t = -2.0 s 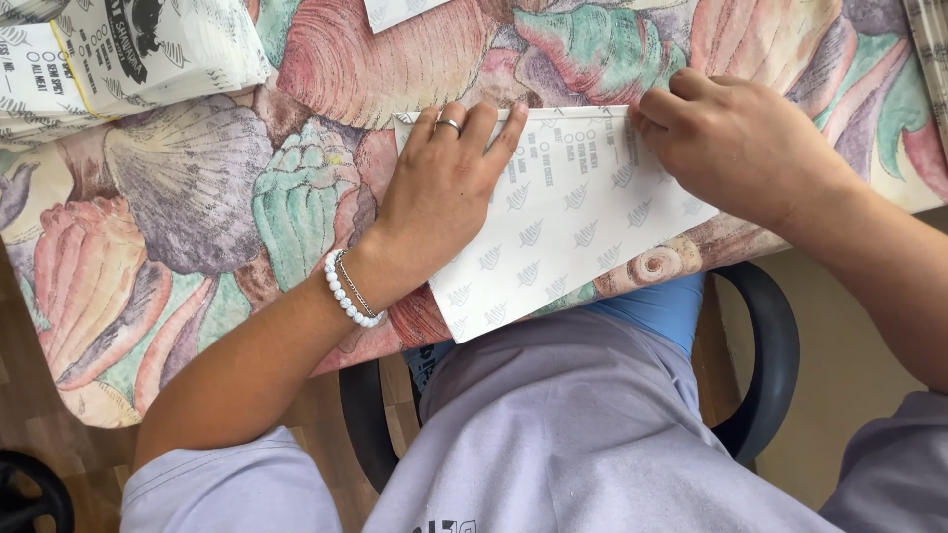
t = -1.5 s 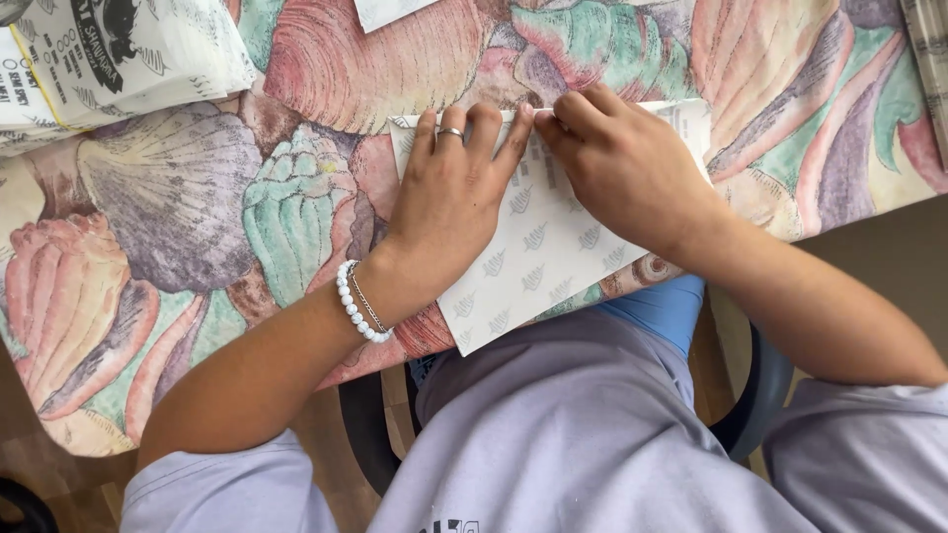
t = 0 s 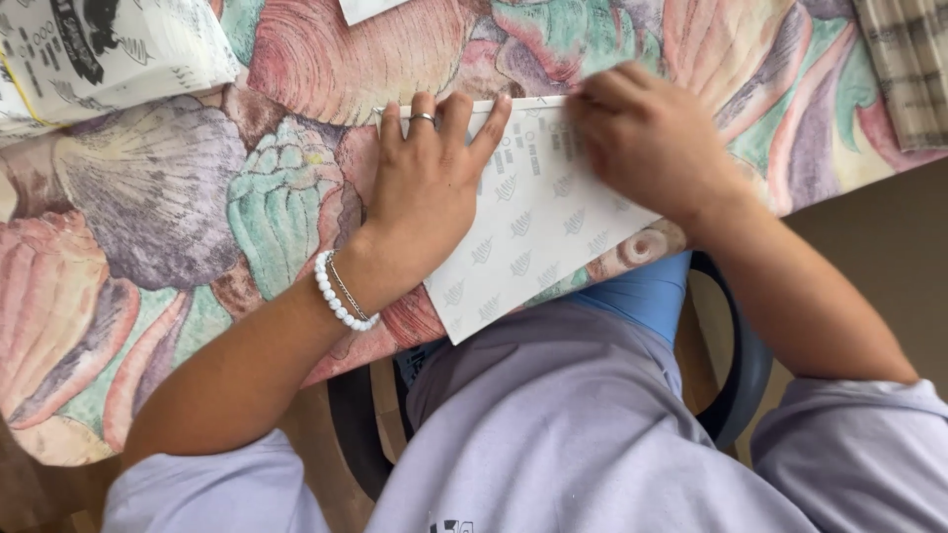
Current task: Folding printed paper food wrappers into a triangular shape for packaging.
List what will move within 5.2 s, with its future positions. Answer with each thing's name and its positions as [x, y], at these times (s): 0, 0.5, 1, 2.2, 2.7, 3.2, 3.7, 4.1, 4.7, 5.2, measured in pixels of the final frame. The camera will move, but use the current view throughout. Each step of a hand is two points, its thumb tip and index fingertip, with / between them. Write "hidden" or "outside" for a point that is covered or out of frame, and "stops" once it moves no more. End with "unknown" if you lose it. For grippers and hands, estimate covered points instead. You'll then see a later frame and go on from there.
white printed paper wrapper: [526, 204] [508, 204] [516, 200] [603, 23] [634, 200] [609, 156] [568, 155] [608, 172] [587, 178] [582, 170]
left hand: [459, 162]/[503, 100] [399, 155]/[447, 104] [407, 159]/[460, 104] [496, 95]/[483, 91] [433, 181]/[440, 122] [443, 173]/[443, 156] [407, 189]/[413, 179] [461, 270]/[470, 266] stops
right hand: [579, 114]/[571, 117] [604, 107]/[598, 118] [661, 117]/[632, 92] [645, 148]/[671, 81] [647, 132]/[622, 113] [593, 90]/[601, 66] [553, 246]/[547, 233] [514, 287]/[507, 266] [516, 252]/[514, 255] [555, 232]/[552, 234]

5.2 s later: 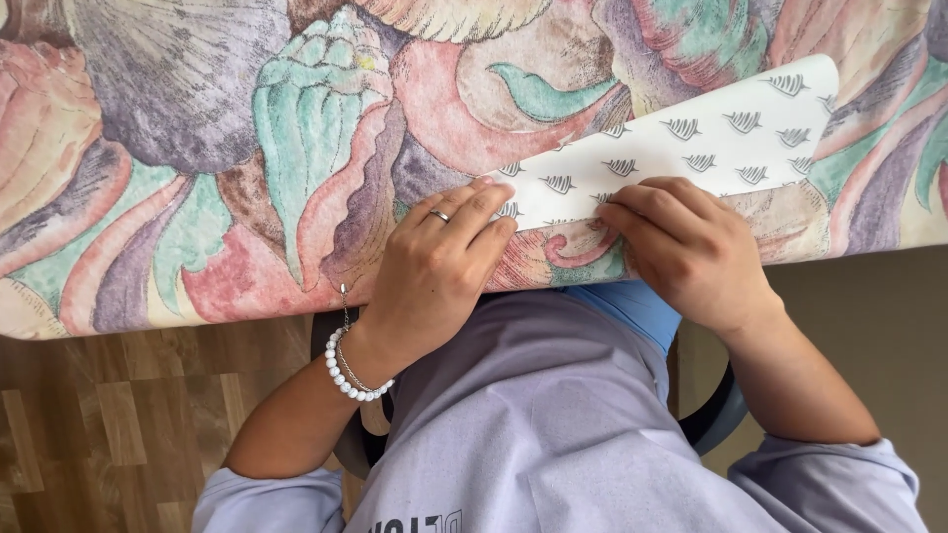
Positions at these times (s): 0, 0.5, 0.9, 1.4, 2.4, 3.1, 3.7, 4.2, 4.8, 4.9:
white printed paper wrapper: [670, 151] [674, 155] [673, 154] [681, 144] [671, 150] [672, 150] [663, 144] [655, 153] [677, 167] [721, 135]
left hand: [511, 228]/[508, 225] [500, 227]/[504, 230] [502, 229]/[506, 228] [500, 230]/[508, 225] [542, 228]/[569, 201] [528, 217]/[562, 199] [513, 233]/[586, 195] [570, 154]/[581, 106] [620, 142]/[617, 125] [632, 125]/[630, 113]
right hand: [617, 213]/[610, 215] [675, 206]/[642, 198] [642, 213]/[632, 206] [576, 166]/[540, 148] [729, 192]/[685, 190] [690, 194]/[675, 177] [810, 82]/[772, 54] [688, 117]/[682, 64] [690, 132]/[714, 76] [747, 114]/[784, 21]

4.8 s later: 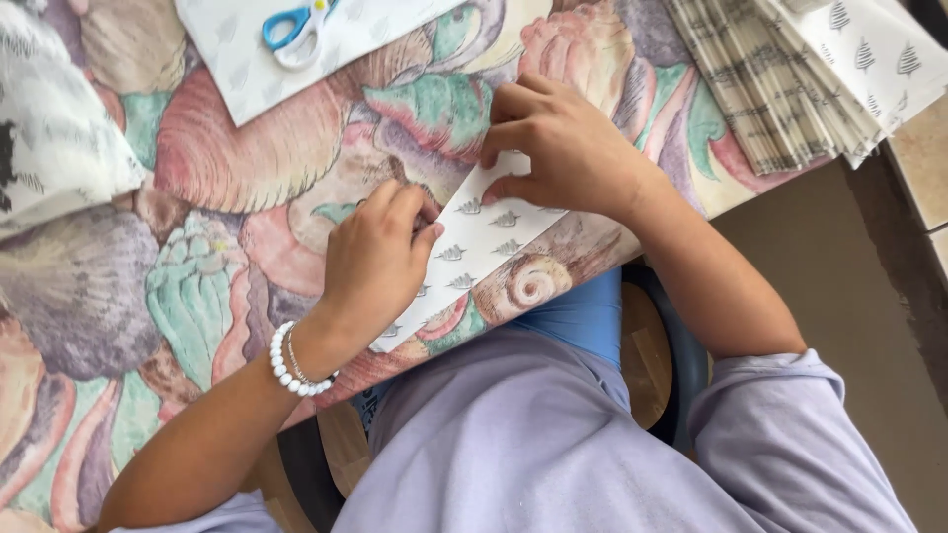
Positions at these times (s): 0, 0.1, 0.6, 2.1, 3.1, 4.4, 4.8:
white printed paper wrapper: [477, 237] [479, 216] [592, 228] [829, 61] outside stops
white printed paper wrapper: [296, 37] [296, 37] [296, 37] [296, 37] outside [362, 19] [352, 23]
left hand: [438, 227]/[425, 219] [433, 216]/[423, 212] [525, 183]/[515, 182] [799, 18]/outside [235, 83]/[203, 58] [213, 69]/[190, 54] [131, 30]/[141, 30]
right hand: [485, 201]/[481, 157] [498, 187]/[493, 114] [737, 147]/[723, 156] [933, 51]/[936, 71] [256, 79]/[263, 78] [254, 68]/[270, 59] [261, 28]/[319, 38]

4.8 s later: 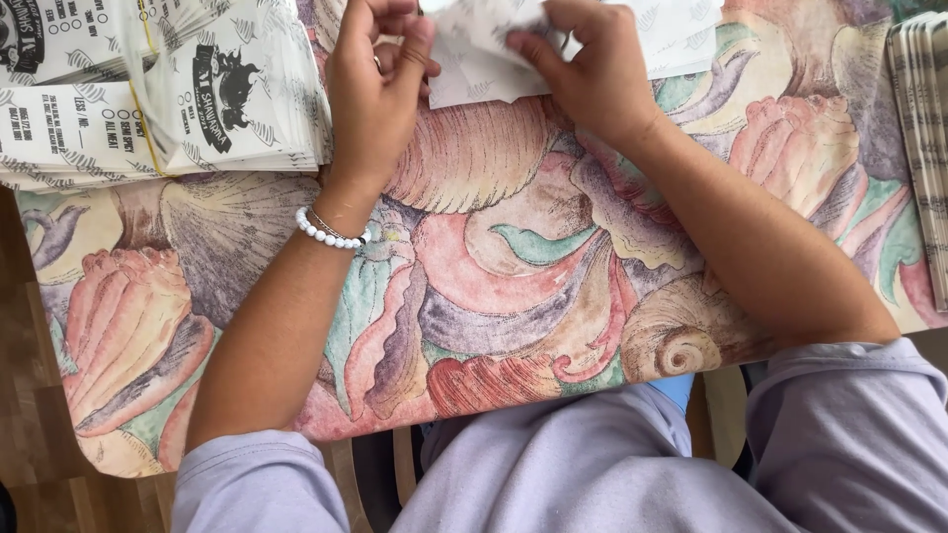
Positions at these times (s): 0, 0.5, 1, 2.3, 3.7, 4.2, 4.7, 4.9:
white printed paper wrapper: [555, 37] [517, 57] [438, 104] [599, 263] [591, 240] [624, 275] [624, 278] [592, 265]
left hand: [424, 20]/[416, 16] [431, 25]/[422, 34] [355, 152]/[314, 175] [499, 324]/[485, 310] [473, 301]/[462, 279] [509, 325]/[516, 295] [516, 344]/[515, 327] [485, 324]/[485, 298]
right hand: [505, 33]/[561, 60] [514, 95]/[495, 66] unknown

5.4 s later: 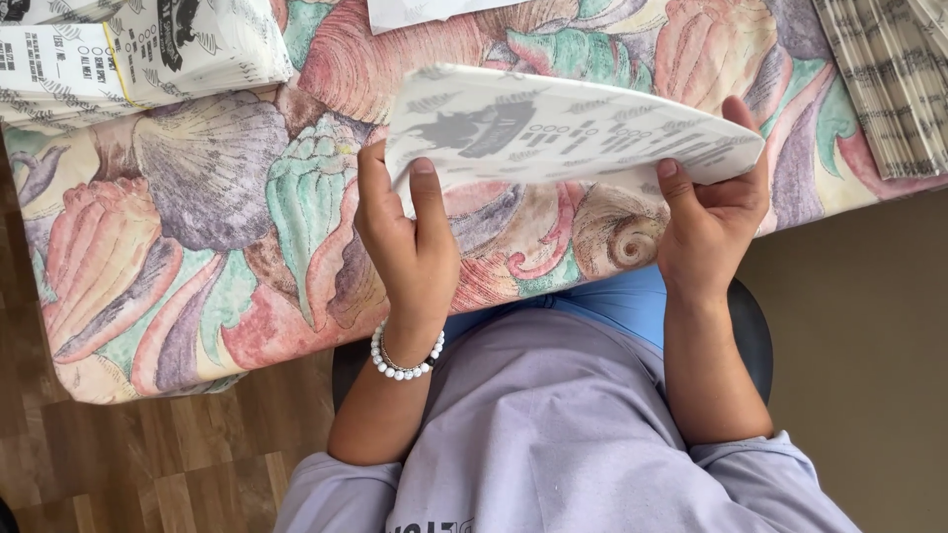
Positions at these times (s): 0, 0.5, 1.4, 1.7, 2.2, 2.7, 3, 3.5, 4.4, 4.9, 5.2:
white printed paper wrapper: [548, 130] [541, 121] [522, 127] [517, 136] [523, 193] [521, 191] [511, 188] [513, 182] [535, 195] [537, 189] [539, 185]
left hand: [415, 163]/[406, 150] [421, 159]/[407, 141] [413, 165]/[405, 147] [403, 179]/[414, 186] [445, 108]/[441, 72] [421, 99]/[418, 124] [415, 104]/[416, 119] [428, 100]/[412, 125] [446, 145]/[467, 98] [452, 151]/[467, 98] [451, 156]/[481, 102]
right hand: [665, 161]/[735, 109] [656, 159]/[699, 109] [609, 78]/[621, 60] [611, 71]/[619, 76] [522, 90]/[515, 95] [531, 91]/[517, 101] [545, 106]/[510, 99] [539, 116]/[486, 111] [543, 104]/[506, 100] [638, 80]/[577, 88] [620, 101]/[555, 99]

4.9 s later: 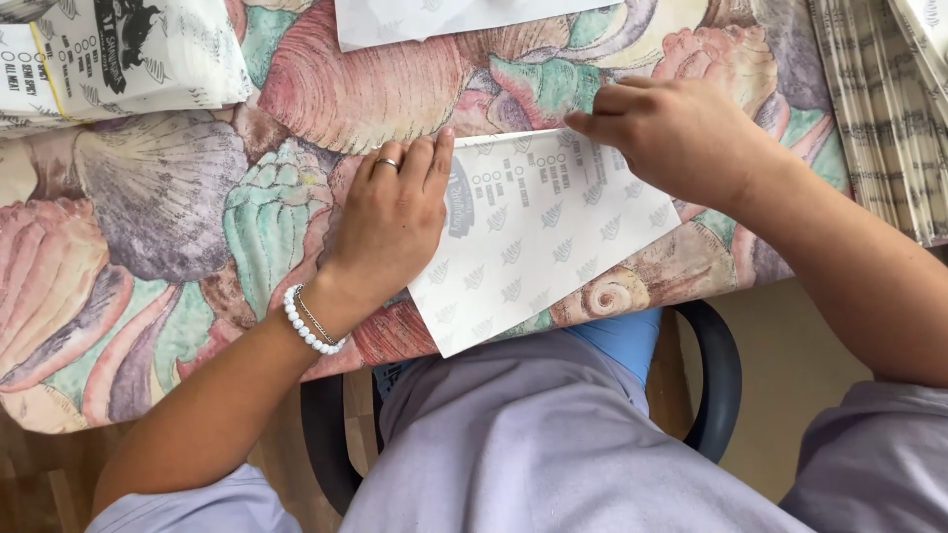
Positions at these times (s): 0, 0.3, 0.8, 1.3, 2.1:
left hand: [429, 185]/[447, 131] [428, 189]/[461, 136] [434, 189]/[470, 144] [436, 186]/[484, 131] [468, 187]/[503, 130]
right hand: [633, 119]/[567, 120] [612, 140]/[543, 131] [606, 145]/[540, 133] [636, 137]/[615, 134] [651, 138]/[616, 138]

